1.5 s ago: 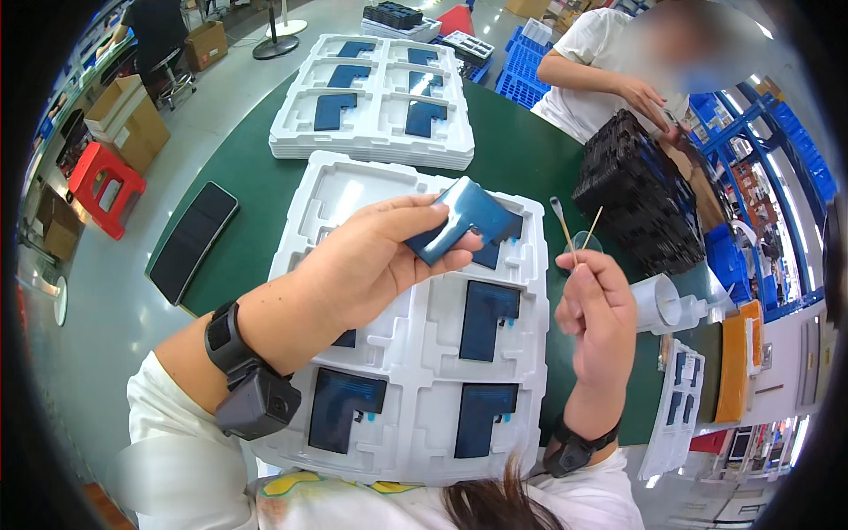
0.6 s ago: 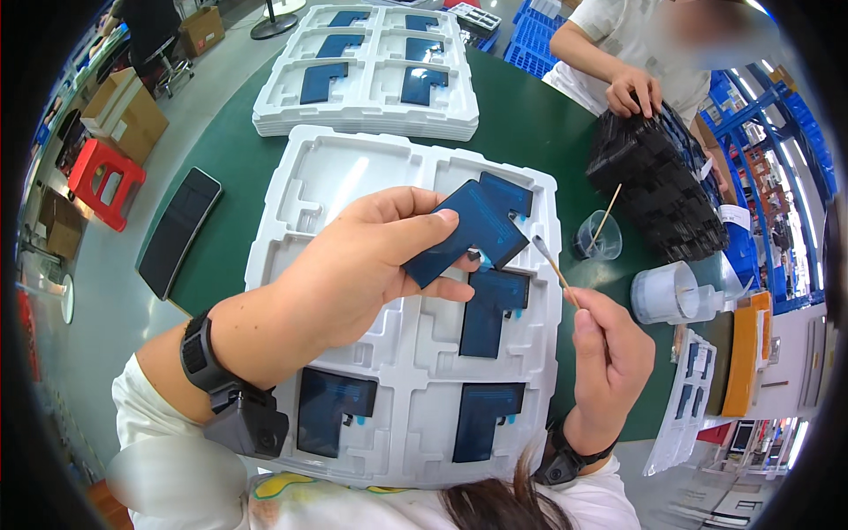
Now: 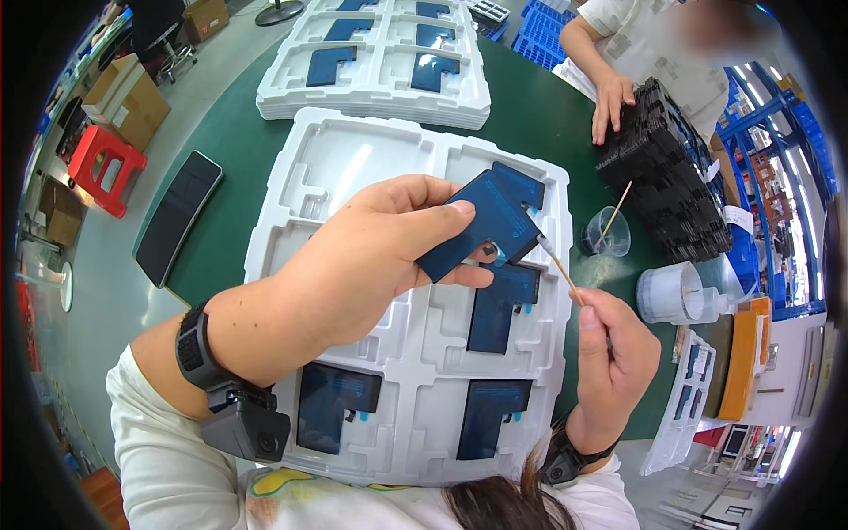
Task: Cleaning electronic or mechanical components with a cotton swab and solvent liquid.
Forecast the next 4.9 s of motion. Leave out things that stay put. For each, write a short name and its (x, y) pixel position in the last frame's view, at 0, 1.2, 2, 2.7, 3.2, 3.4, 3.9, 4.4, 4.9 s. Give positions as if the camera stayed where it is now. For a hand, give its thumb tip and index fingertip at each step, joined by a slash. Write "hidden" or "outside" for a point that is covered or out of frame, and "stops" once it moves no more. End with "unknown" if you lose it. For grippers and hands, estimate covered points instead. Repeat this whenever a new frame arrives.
wooden cotton swab: (560, 269) (552, 281) (597, 265) (544, 284) (568, 287) (583, 265) (554, 278) (558, 288) (531, 306)
right hand: (582, 312)/(581, 293) (578, 315)/(576, 302) (617, 305)/(607, 290) (577, 315)/(573, 299) (591, 319)/(582, 309) (606, 304)/(596, 291) (583, 314)/(577, 297) (587, 317)/(577, 305) (573, 327)/(566, 314)

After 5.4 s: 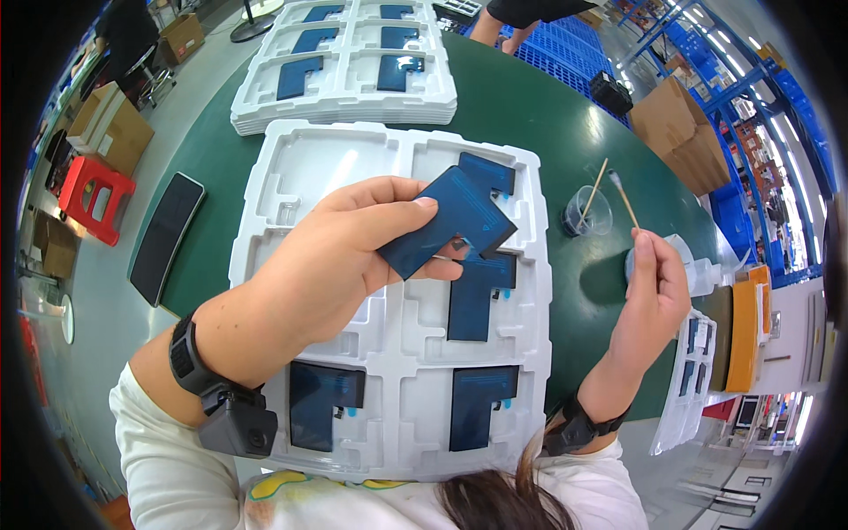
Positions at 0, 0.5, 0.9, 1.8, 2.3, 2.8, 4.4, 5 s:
blue L-shaped flat component: (450, 219) (439, 213) (449, 213) (445, 212) (367, 161) (339, 172) (329, 179) (329, 179)
wooden cotton swab: (625, 203) (607, 203) (549, 253) (519, 261) (569, 249) (567, 243) (594, 217) (590, 221)
left hand: (425, 197)/(446, 202) (409, 199)/(431, 192) (421, 200)/(441, 196) (419, 198)/(440, 194) (347, 150)/(361, 143) (321, 180)/(317, 139) (297, 229)/(307, 185) (309, 303)/(309, 250)
right hand: (644, 238)/(636, 233) (630, 234)/(623, 233) (596, 276)/(592, 276) (567, 287)/(566, 290) (609, 281)/(604, 277) (608, 276)/(601, 272) (623, 228)/(622, 231) (618, 228)/(619, 236)

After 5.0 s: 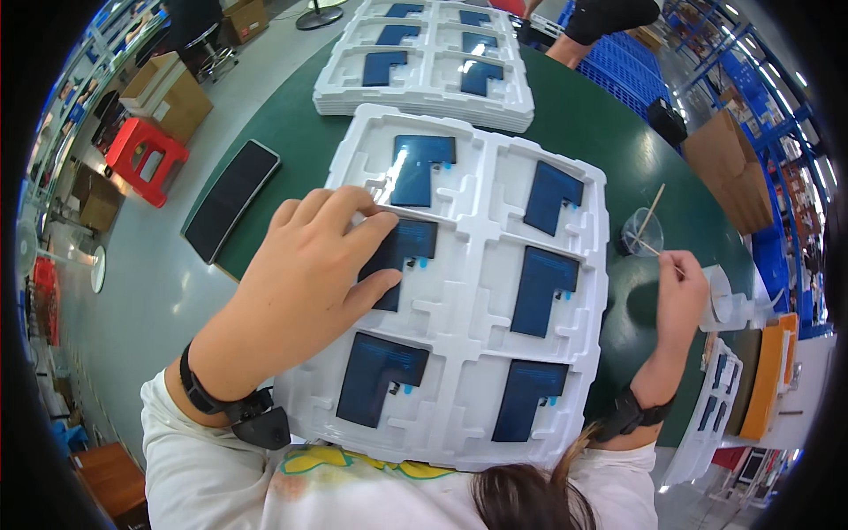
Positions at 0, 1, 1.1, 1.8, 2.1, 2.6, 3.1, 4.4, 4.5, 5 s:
wooden cotton swab: (645, 244) (641, 253) (632, 249) (638, 242) (637, 242) (639, 246) (633, 247) (664, 257) (655, 263) (667, 254)
blue L-shaped flat component: (403, 254) (403, 254) (403, 254) (423, 269) (413, 267) (394, 271) stops
left hand: (381, 279)/(391, 229) (395, 298)/(393, 232) (391, 295)/(389, 232) (430, 295)/(433, 244) (417, 285)/(423, 243) (398, 263)/(419, 234) (388, 271)/(407, 241) (387, 262)/(405, 234) stops
right hand: (670, 254)/(669, 262) (659, 253)/(660, 257) (645, 252)/(646, 256) (654, 247)/(654, 251) (656, 248)/(656, 251) (654, 255)/(655, 257) (643, 255)/(645, 259) (678, 267)/(681, 270) (675, 273)/(678, 275) (683, 275)/(683, 273)

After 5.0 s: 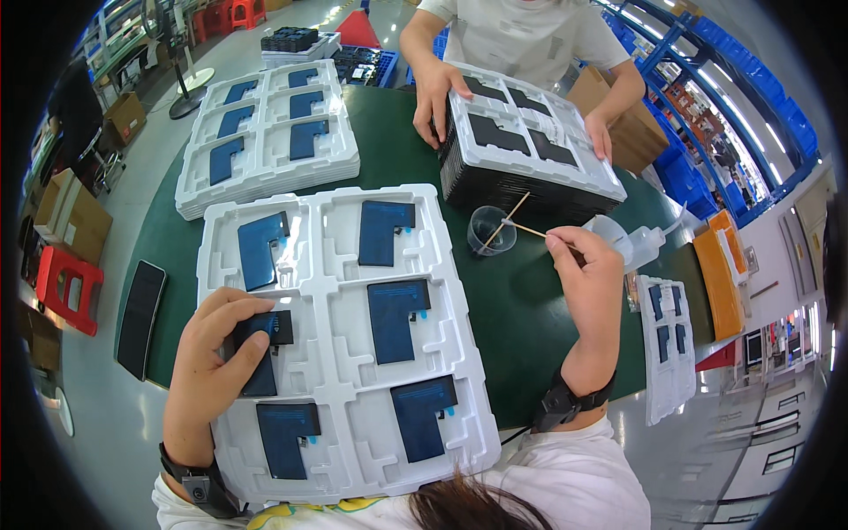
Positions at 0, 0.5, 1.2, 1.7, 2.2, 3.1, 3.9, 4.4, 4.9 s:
wooden cotton swab: (530, 231) (520, 252) (537, 232) (526, 244) (516, 254) (504, 249) (492, 260) stops
right hand: (554, 243)/(555, 240) (545, 266)/(547, 264) (561, 257)/(558, 257) (542, 273)/(544, 273) (537, 274)/(538, 274) (525, 277)/(523, 276) (515, 278)/(513, 281) stops

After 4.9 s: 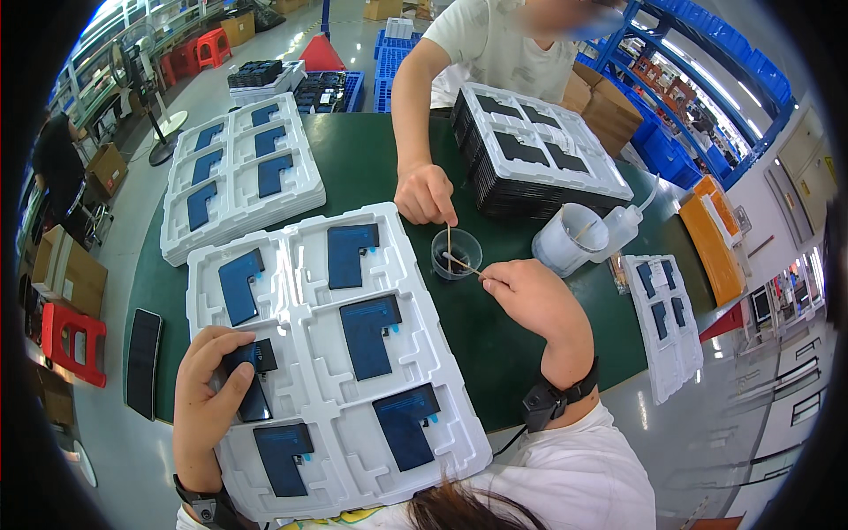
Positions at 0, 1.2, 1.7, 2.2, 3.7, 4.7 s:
wooden cotton swab: (465, 265) (470, 258) (472, 261) (459, 258) (314, 334) (326, 357)
right hand: (489, 281)/(488, 285) (492, 275)/(494, 274) (497, 274)/(502, 278) (485, 281)/(489, 282) (349, 331)/(335, 325) (355, 339)/(344, 341)

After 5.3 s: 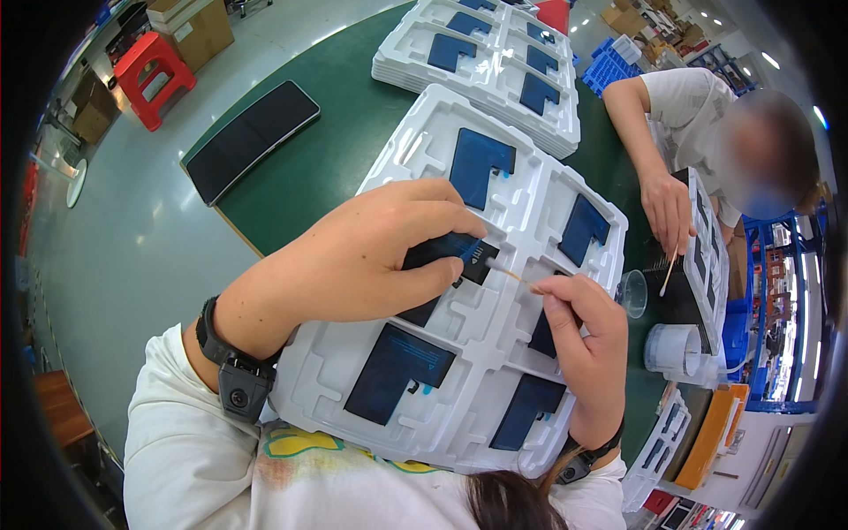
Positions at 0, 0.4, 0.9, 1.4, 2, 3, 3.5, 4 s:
wooden cotton swab: (514, 276) (560, 273) (655, 299) (528, 268) (570, 266) (525, 276) (544, 277) hidden
right hand: (555, 301)/(546, 290) (601, 299)/(595, 292) (676, 329)/(675, 314) (572, 291)/(563, 276) (605, 293)/(600, 279) (562, 294)/(545, 286) (582, 300)/(568, 294) (753, 352)/(747, 320)

